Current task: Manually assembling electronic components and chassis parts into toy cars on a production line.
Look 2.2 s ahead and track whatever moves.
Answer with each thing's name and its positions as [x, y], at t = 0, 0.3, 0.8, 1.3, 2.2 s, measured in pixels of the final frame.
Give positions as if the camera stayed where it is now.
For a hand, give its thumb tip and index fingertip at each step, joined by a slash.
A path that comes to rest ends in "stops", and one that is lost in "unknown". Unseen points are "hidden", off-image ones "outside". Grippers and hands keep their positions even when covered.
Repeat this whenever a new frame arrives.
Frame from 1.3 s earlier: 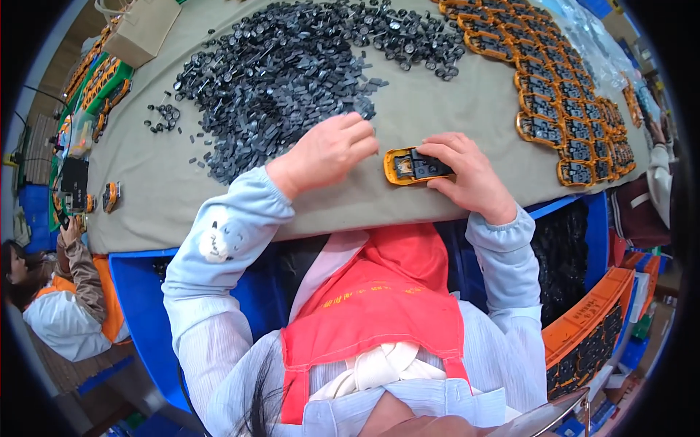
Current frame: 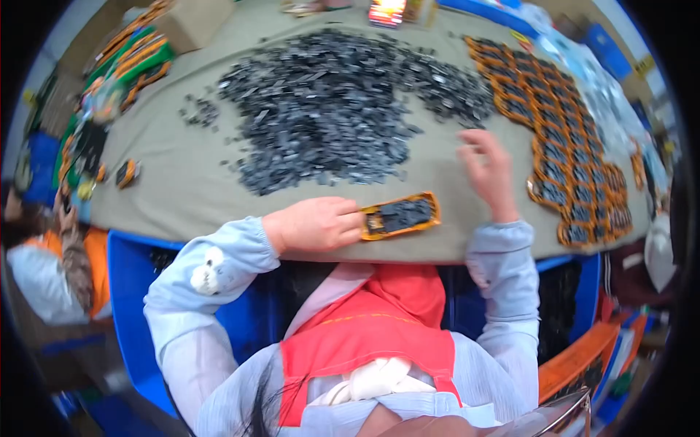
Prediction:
metal axle with two black wheels: hidden hidden [493, 150] [432, 211] [428, 215]
metal axle with two black wheels: hidden hidden hidden [325, 205] [378, 219]
left hand: [342, 238]/[350, 229] [266, 153]/[267, 145] [261, 123]/[260, 118] [321, 224]/[323, 214] [378, 235]/[388, 199]
right hand: [461, 157]/[461, 140] [476, 122]/[477, 116] [496, 148]/[494, 143] [441, 229]/[443, 222] [432, 234]/[427, 194]

